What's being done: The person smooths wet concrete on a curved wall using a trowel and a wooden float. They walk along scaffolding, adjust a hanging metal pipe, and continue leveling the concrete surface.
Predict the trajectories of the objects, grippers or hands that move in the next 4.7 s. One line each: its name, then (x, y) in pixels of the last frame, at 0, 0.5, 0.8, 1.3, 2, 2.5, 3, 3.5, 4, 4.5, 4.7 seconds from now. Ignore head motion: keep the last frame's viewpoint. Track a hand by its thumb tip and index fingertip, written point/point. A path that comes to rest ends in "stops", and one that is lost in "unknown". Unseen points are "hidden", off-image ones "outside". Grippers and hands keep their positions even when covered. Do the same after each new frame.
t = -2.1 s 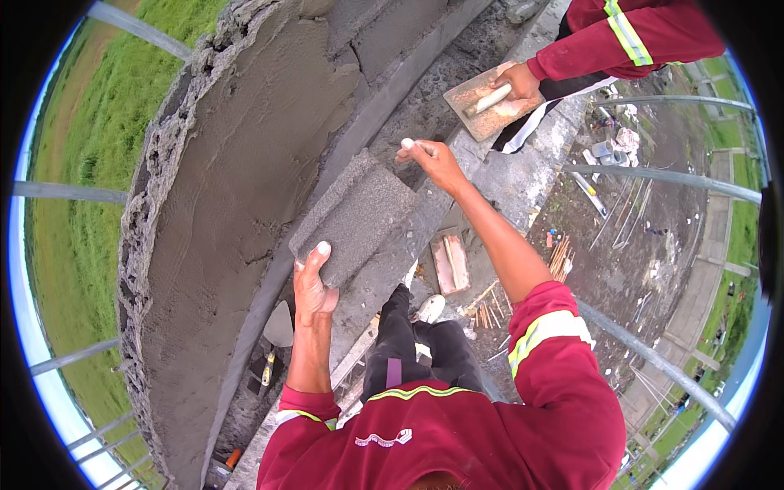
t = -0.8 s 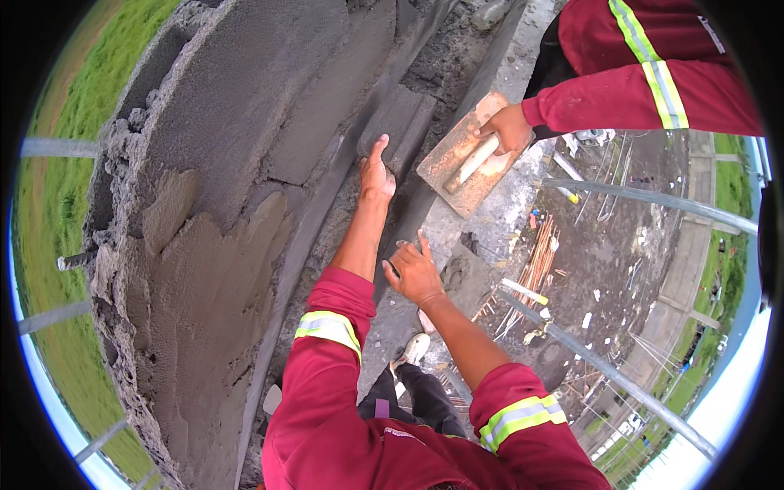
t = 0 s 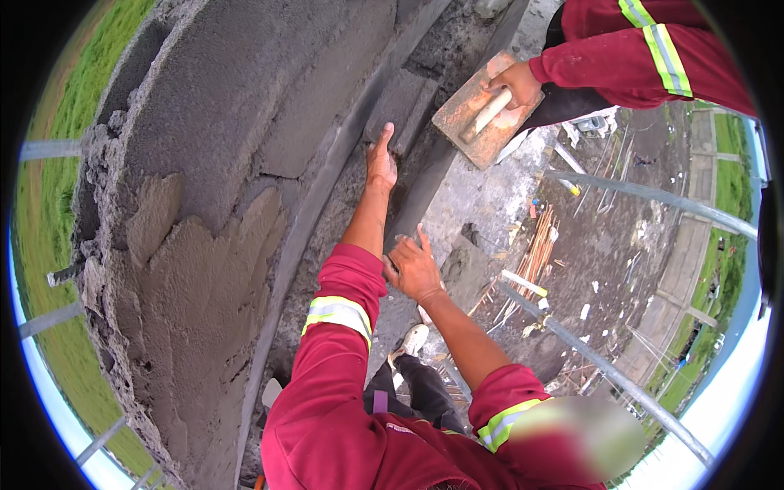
gray concrete block piece: (402, 108) (435, 236) stops
left hand: (386, 127)/(387, 129) (415, 332)/(422, 318) (407, 295)/(405, 298) (383, 268)/(378, 265) (380, 281)/(371, 276) (374, 272)/(367, 275) (378, 273)/(373, 276) (375, 280)/(373, 288) (375, 280)/(373, 289) (370, 288)/(370, 294) (370, 289)/(370, 296)
right hand: (385, 260)/(393, 258) (431, 270)/(436, 258) (483, 327)/(485, 326) (463, 317)/(465, 320) (460, 317)/(464, 319) (474, 312)/(467, 312) (480, 314)/(469, 314) (482, 318)/(474, 315) (483, 312)/(477, 305) (483, 302)/(476, 297) (483, 301)/(476, 296)

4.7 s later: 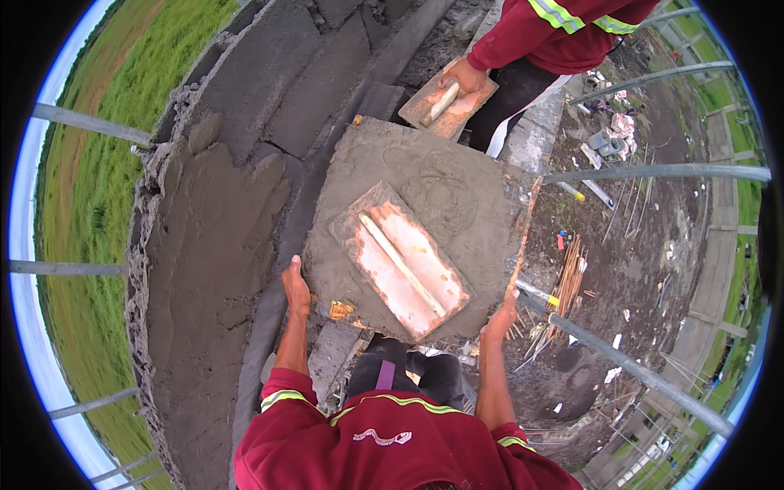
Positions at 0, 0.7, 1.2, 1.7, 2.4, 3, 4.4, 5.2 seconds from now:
left hand: (293, 257)/(298, 274) (295, 259)/(301, 276) (296, 249)/(302, 267) (332, 141)/(330, 159) (343, 194)/(345, 195) (350, 200)/(355, 201) (349, 315)/(338, 310) (361, 340)/(318, 325)
right hand: (517, 293)/(502, 287) (513, 298)/(499, 293) (517, 291)/(503, 287) (528, 204)/(513, 208) (515, 208)/(501, 207) (520, 199)/(508, 198) (370, 255)/(360, 228) (392, 277)/(351, 253)

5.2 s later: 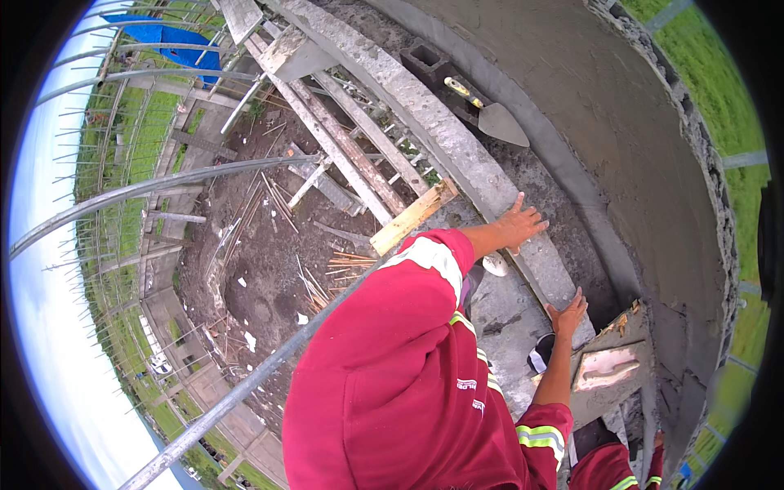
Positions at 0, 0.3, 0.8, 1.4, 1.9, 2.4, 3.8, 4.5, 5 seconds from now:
left hand: (513, 253)/(547, 223) (503, 243)/(541, 210) (561, 316)/(579, 310) (548, 327)/(561, 338) (552, 291)/(566, 297) (550, 285)/(566, 297) (179, 421)/(183, 423) (199, 438)/(207, 438) (203, 445)/(210, 443)
right hand: (547, 306)/(582, 289) (514, 326)/(533, 325) (456, 390)/(453, 380) (412, 419)/(421, 405) outside outside (269, 349)/(255, 333) (417, 113)/(424, 81) (401, 87)/(422, 57)

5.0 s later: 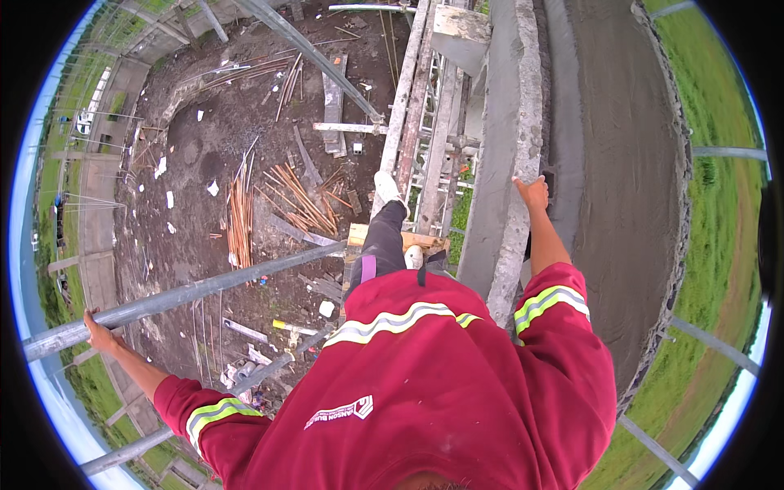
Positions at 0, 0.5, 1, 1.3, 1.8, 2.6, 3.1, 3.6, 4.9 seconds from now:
left hand: (86, 311)/(92, 309) (135, 125)/(124, 132) outside/(176, 21) (186, 5)/(182, 20) (178, 20)/(172, 29) (178, 18)/(175, 30) (171, 34)/(163, 52) outside outside
right hand: (511, 181)/(544, 178) (509, 201)/(544, 194) (501, 211)/(535, 206) (533, 98)/(557, 100) (520, 41)/(544, 49) outside outside outside outside

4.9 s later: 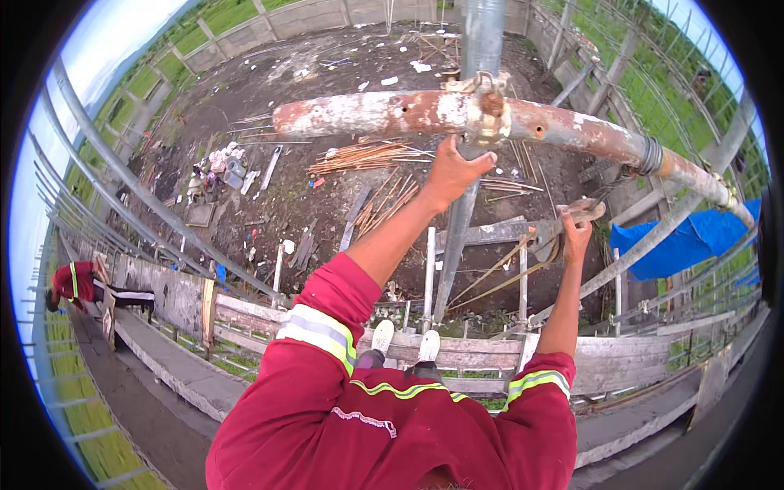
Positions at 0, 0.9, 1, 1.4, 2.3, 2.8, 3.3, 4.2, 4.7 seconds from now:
metal pulley block with rope: (555, 228) (570, 231) (573, 228) (551, 180) (395, 95) (479, 92) (448, 59) (429, 64) (411, 53)
left hand: (490, 159)/(479, 150) (473, 150)/(464, 137) (472, 150)/(464, 139) (478, 156)/(470, 146) (509, 179)/(509, 163) (508, 167)/(506, 149) (513, 182)/(510, 152) (516, 170)/(517, 145) (520, 157)/(514, 126)
right hand: (564, 214)/(565, 208) (604, 219)/(593, 216) (613, 219)/(600, 216) (587, 153)/(582, 151) (412, 76)/(408, 76) (472, 89)/(473, 88) (451, 27)/(454, 28) (423, 57)/(425, 54) (409, 21)/(409, 21)

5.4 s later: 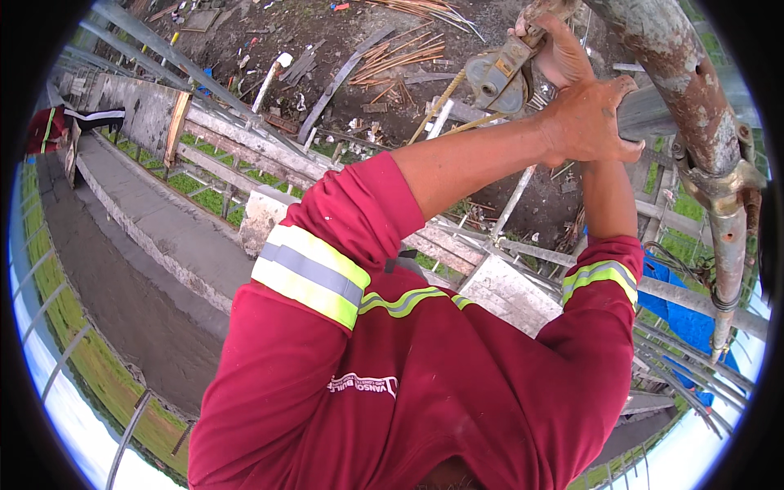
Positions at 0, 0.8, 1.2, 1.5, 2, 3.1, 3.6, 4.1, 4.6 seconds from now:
metal pulley block with rope: (507, 69) (552, 81) (524, 91) (470, 105) (297, 67) (220, 31) outside outside (172, 5)
left hand: (635, 159)/(626, 96) (530, 124)/(529, 66) (528, 139)/(521, 86) (473, 142)/(452, 108) (318, 80)/(290, 58) (230, 30)/(227, 18) outside outside outside
right hand: (539, 16)/(534, 13) (567, 64)/(567, 56) (562, 76)/(551, 74) (623, 115)/(584, 87) (581, 115)/(582, 116) (611, 152)/(606, 156) (605, 160)/(603, 162) (610, 175)/(611, 173) (623, 189)/(619, 189)

